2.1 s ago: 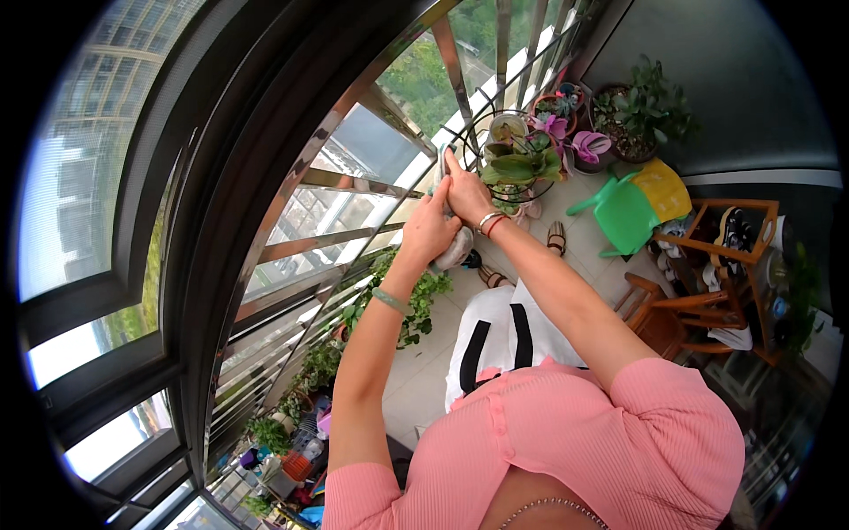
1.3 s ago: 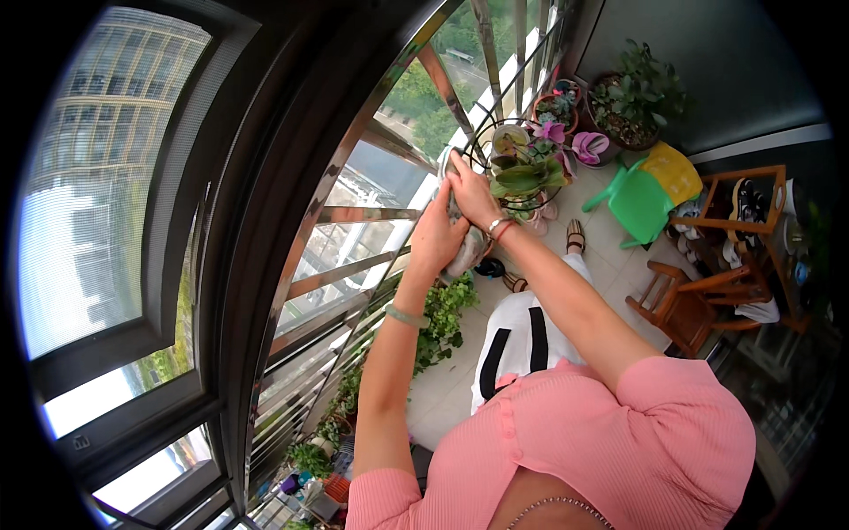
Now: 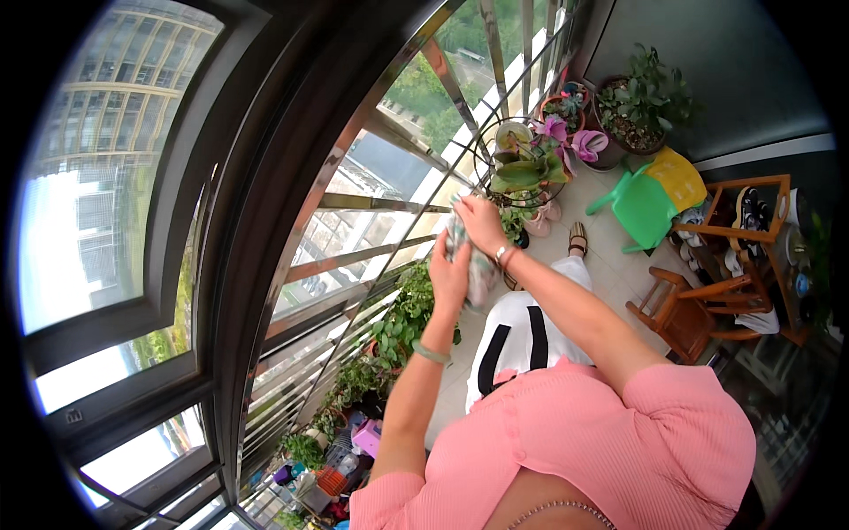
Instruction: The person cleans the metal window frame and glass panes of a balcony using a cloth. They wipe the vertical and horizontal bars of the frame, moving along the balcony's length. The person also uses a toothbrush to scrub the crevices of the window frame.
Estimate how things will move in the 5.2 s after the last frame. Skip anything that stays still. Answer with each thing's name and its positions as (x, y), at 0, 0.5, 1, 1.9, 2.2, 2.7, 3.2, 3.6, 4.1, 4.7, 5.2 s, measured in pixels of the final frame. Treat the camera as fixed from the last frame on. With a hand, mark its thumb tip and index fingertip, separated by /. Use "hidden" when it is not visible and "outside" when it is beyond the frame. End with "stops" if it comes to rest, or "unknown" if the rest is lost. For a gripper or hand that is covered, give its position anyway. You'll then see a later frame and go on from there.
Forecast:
grey cloth with green stripes: (471, 262) (474, 260) (479, 264) (492, 276) (540, 266) (563, 237) (554, 236) (543, 264) (481, 278) (462, 253) (449, 274)
potted orchid with purple flowers: (532, 164) (532, 164) (532, 164) (532, 164) (543, 161) (530, 157) (516, 156) stops
left hand: (468, 239)/(450, 225) (465, 233)/(449, 223) (469, 237)/(458, 224) (490, 258)/(482, 230) (546, 246)/(540, 197) (564, 216)/(537, 177) (551, 218)/(526, 184) (534, 252)/(516, 222) (466, 270)/(451, 249) (446, 235)/(456, 223) (433, 257)/(443, 245)
right hand: (457, 195)/(457, 193) (453, 203)/(434, 181) (458, 207)/(434, 185) (517, 191)/(512, 203) (555, 161)/(553, 149) (543, 130)/(538, 129) (533, 124)/(527, 122) (543, 185)/(547, 199) (469, 224)/(472, 235) (431, 191)/(429, 189) (417, 222)/(409, 208)

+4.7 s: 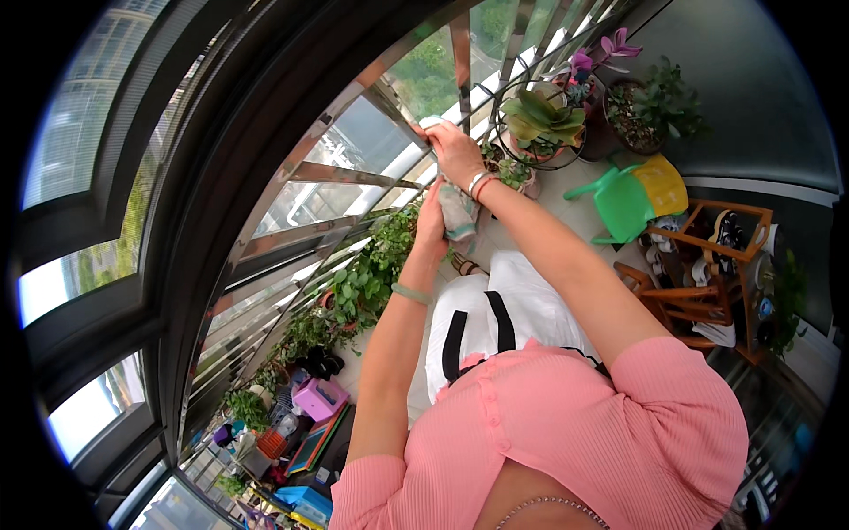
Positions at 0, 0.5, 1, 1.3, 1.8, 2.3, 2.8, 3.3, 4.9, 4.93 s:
grey cloth with green stripes: (455, 207) (441, 226) (435, 238) (442, 229) (441, 229) (462, 197) (462, 203) (476, 248) (424, 254) (427, 255)
left hand: (442, 185)/(451, 175) (425, 205)/(437, 195) (419, 220)/(434, 215) (427, 217)/(442, 212) (427, 222)/(439, 215) (445, 187)/(458, 182) (443, 193)/(456, 190) (464, 230)/(480, 228) (392, 252)/(400, 237) (391, 252)/(401, 237)
right hand: (434, 135)/(432, 133) (416, 165)/(410, 148) (410, 178)/(394, 162) (420, 171)/(404, 157) (425, 170)/(408, 153) (457, 127)/(452, 113) (452, 137)/(438, 122) (471, 172)/(469, 169) (438, 201)/(438, 215) (435, 202)/(434, 216)

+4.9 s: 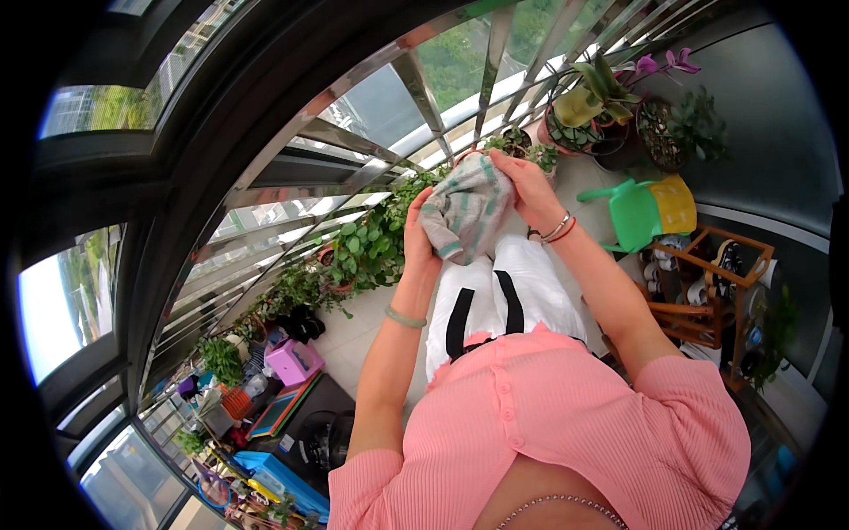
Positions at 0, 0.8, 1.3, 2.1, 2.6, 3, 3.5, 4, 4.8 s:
grey cloth with green stripes: (467, 208) (439, 200) (438, 192) (452, 218) (466, 204) (470, 182) (459, 173) (460, 172) (498, 146)
left hand: (427, 200)/(438, 188) (417, 183)/(446, 176) (417, 180)/(444, 174) (429, 197)/(458, 192) (447, 183)/(473, 181) (456, 162)/(481, 160) (442, 152)/(467, 151) (441, 151)/(467, 153) (486, 122)/(511, 127)
right hand: (493, 153)/(487, 167) (421, 161)/(400, 144) (430, 141)/(425, 121) (436, 169)/(418, 146) (462, 147)/(457, 124) (470, 130)/(463, 103) (467, 118)/(472, 95) (468, 119)/(473, 95) (508, 96)/(512, 77)

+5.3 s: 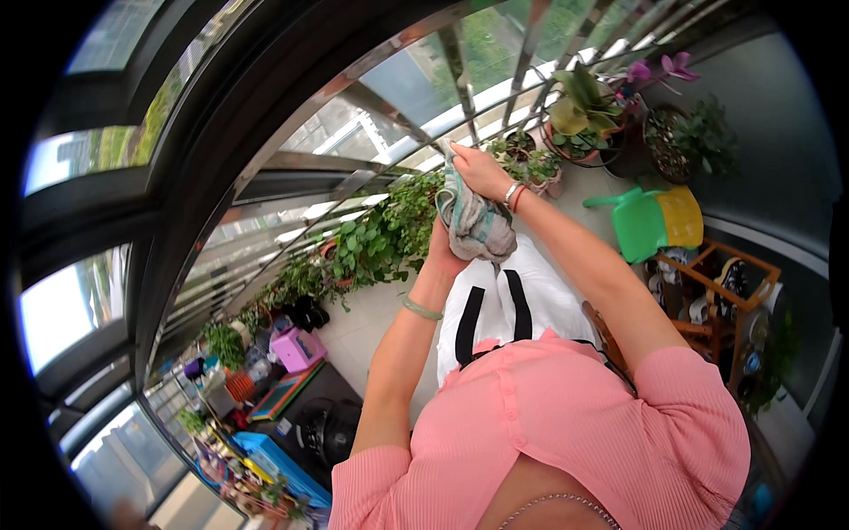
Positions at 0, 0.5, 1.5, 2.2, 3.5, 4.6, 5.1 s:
grey cloth with green stripes: (472, 216) (438, 213) (407, 239) (404, 237) (395, 227) (388, 252) (387, 249)
left hand: (448, 199)/(475, 192) (414, 204)/(436, 190) (383, 229)/(404, 214) (379, 230)/(401, 216) (367, 228)/(386, 212) (364, 247)/(382, 233) (361, 244)/(375, 231)
right hand: (459, 157)/(454, 144) (410, 169)/(392, 150) (373, 197)/(358, 180) (374, 195)/(356, 179) (364, 177)/(355, 166) (361, 211)/(341, 194) (351, 209)/(334, 195)

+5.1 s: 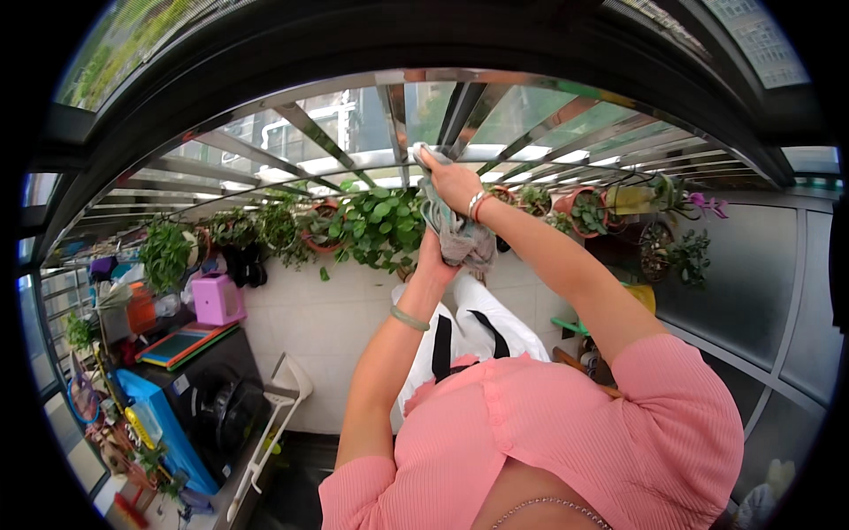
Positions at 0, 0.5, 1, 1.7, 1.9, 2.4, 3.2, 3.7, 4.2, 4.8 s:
grey cloth with green stripes: (458, 229) (451, 229) (418, 235) (406, 227) (404, 226) (412, 229) (374, 234) (360, 218) (358, 229) (361, 234)
left hand: (436, 211)/(457, 206) (428, 220)/(448, 215) (398, 222)/(418, 215) (383, 216)/(405, 207) (384, 215)/(405, 207) (389, 217)/(410, 209) (359, 222)/(375, 217) (339, 206)/(356, 197) (334, 213)/(354, 203) (352, 222)/(366, 214)
right hand: (439, 173)/(427, 150) (432, 183)/(424, 158) (403, 185)/(401, 154) (384, 169)/(375, 143) (384, 174)/(371, 149) (393, 180)/(374, 151) (363, 190)/(353, 163) (333, 171)/(323, 147) (335, 180)/(325, 150) (343, 192)/(326, 165)

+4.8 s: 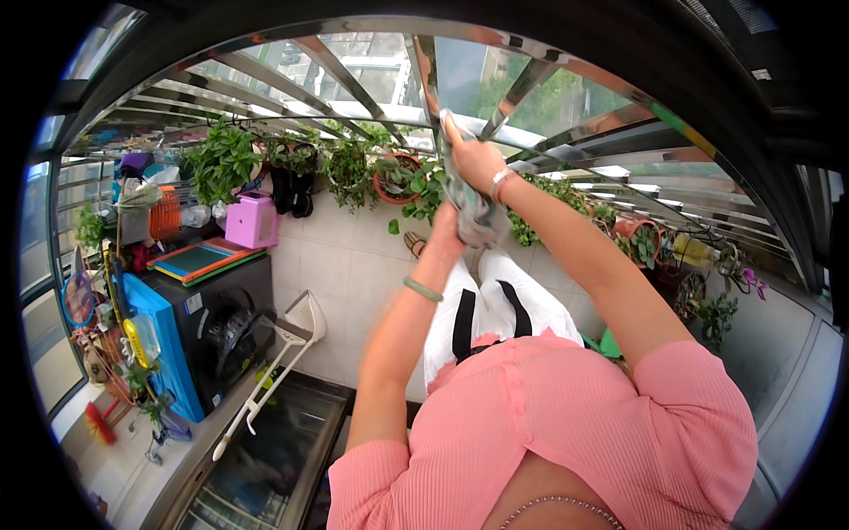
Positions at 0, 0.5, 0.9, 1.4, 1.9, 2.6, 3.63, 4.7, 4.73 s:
grey cloth with green stripes: (471, 201) (449, 194) (431, 178) (427, 185) (433, 168) (428, 180) (388, 176) (382, 167) (383, 165)
left hand: (465, 187)/(481, 183) (432, 174)/(452, 170) (410, 164)/(433, 158) (407, 167)/(431, 159) (409, 154)/(430, 144) (410, 167)/(430, 160) (376, 167)/(399, 161) (358, 150)/(382, 142) (357, 148)/(380, 140)
right hand: (467, 154)/(458, 120) (439, 143)/(436, 109) (415, 127)/(412, 94) (417, 129)/(413, 95) (410, 114)/(402, 97) (415, 129)/(418, 91) (382, 120)/(383, 122) (364, 114)/(358, 88) (363, 113)/(355, 87)

